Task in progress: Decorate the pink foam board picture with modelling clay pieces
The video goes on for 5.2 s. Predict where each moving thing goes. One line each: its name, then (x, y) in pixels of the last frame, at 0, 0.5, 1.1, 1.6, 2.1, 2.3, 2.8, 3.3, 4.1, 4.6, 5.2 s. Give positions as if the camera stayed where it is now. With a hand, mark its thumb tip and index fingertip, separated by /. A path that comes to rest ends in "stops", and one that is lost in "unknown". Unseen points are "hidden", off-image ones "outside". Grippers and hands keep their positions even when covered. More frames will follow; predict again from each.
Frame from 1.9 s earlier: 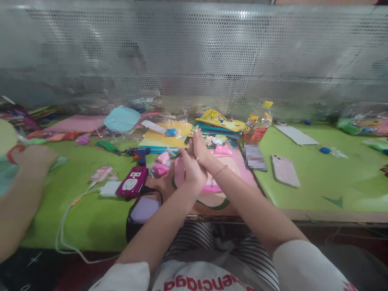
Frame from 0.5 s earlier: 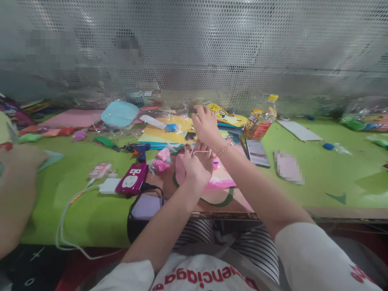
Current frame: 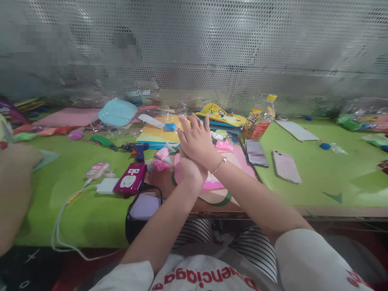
thin pale pink clay strip: (194, 153) (189, 154) (197, 152) (196, 148) (201, 152) (199, 152) (194, 149) (200, 147) (201, 147) (186, 166) (183, 168)
left hand: (181, 143)/(194, 131) (184, 144)/(198, 136) (174, 146)/(199, 133) (177, 141)/(202, 131) (193, 141)/(201, 133) (194, 140)/(202, 131) (175, 144)/(203, 130) (177, 143)/(202, 137) (184, 143)/(201, 139) (177, 178)/(179, 168) (178, 180)/(181, 171)
right hand: (178, 128)/(179, 117) (182, 123)/(181, 117) (205, 122)/(198, 120) (195, 122)/(194, 118) (211, 125)/(201, 121) (200, 122)/(193, 120) (198, 128)/(194, 119) (207, 114)/(195, 113) (210, 147)/(207, 146) (198, 162)/(196, 164) (190, 167)/(189, 170)

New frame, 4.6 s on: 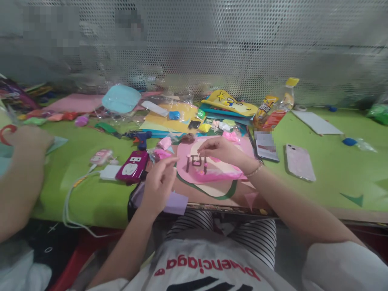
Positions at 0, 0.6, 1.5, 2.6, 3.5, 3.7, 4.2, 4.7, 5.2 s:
thin pale pink clay strip: (188, 157) (185, 159) (184, 165) (189, 166) stops
left hand: (178, 169)/(180, 159) (179, 171)/(183, 162) (180, 171)/(184, 167) (184, 175)/(186, 169) (185, 176)/(187, 169) (185, 176)/(187, 169) (185, 175)/(187, 169) (182, 169)/(187, 160) (182, 169)/(186, 161)
right hand: (201, 154)/(198, 155) (192, 158)/(191, 161) (189, 157)/(187, 160) (196, 162)/(194, 167) (192, 158)/(188, 163) (191, 157)/(190, 163) (188, 153)/(185, 159) (186, 152)/(184, 155) (192, 155)/(187, 160)

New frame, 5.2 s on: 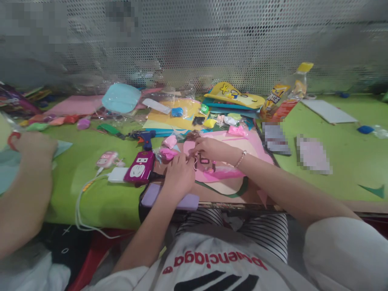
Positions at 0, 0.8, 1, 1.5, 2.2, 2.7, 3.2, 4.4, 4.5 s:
left hand: (190, 167)/(194, 158) (191, 167)/(193, 156) (192, 167)/(193, 157) (191, 168)/(192, 157) (189, 170)/(195, 162) (189, 178)/(195, 167) (190, 183)/(197, 170) (171, 157)/(170, 157) (171, 155)/(171, 155)
right hand: (199, 152)/(194, 158) (202, 155)/(194, 156) (203, 155)/(194, 155) (200, 161)/(196, 156) (203, 165)/(197, 160) (205, 167)/(197, 163) (213, 157)/(199, 155) (246, 130)/(237, 131) (246, 130)/(237, 131)

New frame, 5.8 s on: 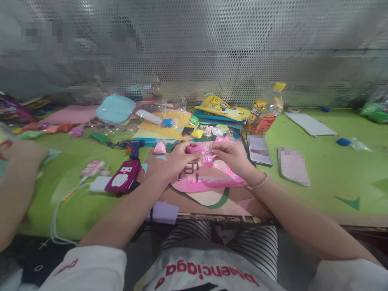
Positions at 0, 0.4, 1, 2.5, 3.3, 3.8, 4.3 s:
clear bag of bright pink clay: (196, 150) (197, 150) (197, 151) (204, 154) (204, 163) (203, 163) (204, 159)
left hand: (202, 153)/(198, 147) (202, 153)/(198, 148) (203, 154)/(199, 148) (201, 148)/(192, 144) (204, 153)/(198, 164) (203, 154)/(198, 166) (202, 155)/(201, 163)
right hand: (211, 151)/(208, 150) (212, 152)/(208, 150) (212, 150)/(210, 153) (210, 153)/(216, 162) (203, 159)/(206, 167) (206, 161)/(207, 168) (207, 162)/(208, 169)

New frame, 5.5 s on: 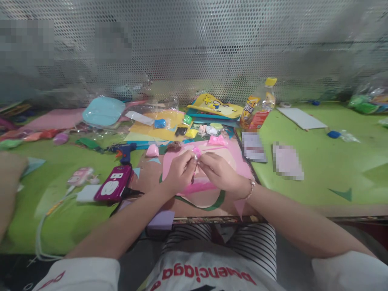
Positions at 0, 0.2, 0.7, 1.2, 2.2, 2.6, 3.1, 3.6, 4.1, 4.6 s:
clear bag of bright pink clay: (197, 152) (198, 155) (203, 162) (197, 153) (198, 161) (197, 168) (176, 152) (160, 157) (185, 167) (189, 169)
left hand: (196, 159)/(194, 168) (196, 162)/(193, 171) (194, 159)/(194, 166) (203, 159)/(200, 145) (203, 161)/(206, 156) (205, 158)/(202, 168) (186, 151)/(186, 155) (164, 160)/(164, 151) (188, 172)/(189, 160) (191, 173)/(193, 162)
right hand: (201, 165)/(204, 173) (202, 166)/(208, 174) (211, 155)/(215, 162) (207, 153)/(205, 152) (206, 158)/(207, 164) (205, 159)/(212, 168) (218, 137)/(220, 142) (206, 153)/(202, 152) (197, 167)/(192, 168) (202, 168)/(201, 171)

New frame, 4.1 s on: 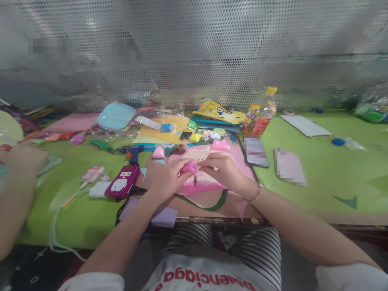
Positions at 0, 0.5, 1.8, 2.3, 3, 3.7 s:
clear bag of bright pink clay: (189, 167) (193, 170) hidden (191, 176) (195, 176) (195, 178)
right hand: (200, 168)/(195, 168) (205, 169)/(204, 171) (205, 158)/(204, 164) (209, 165)/(209, 167) (200, 170)/(206, 177) (200, 175)/(203, 180)

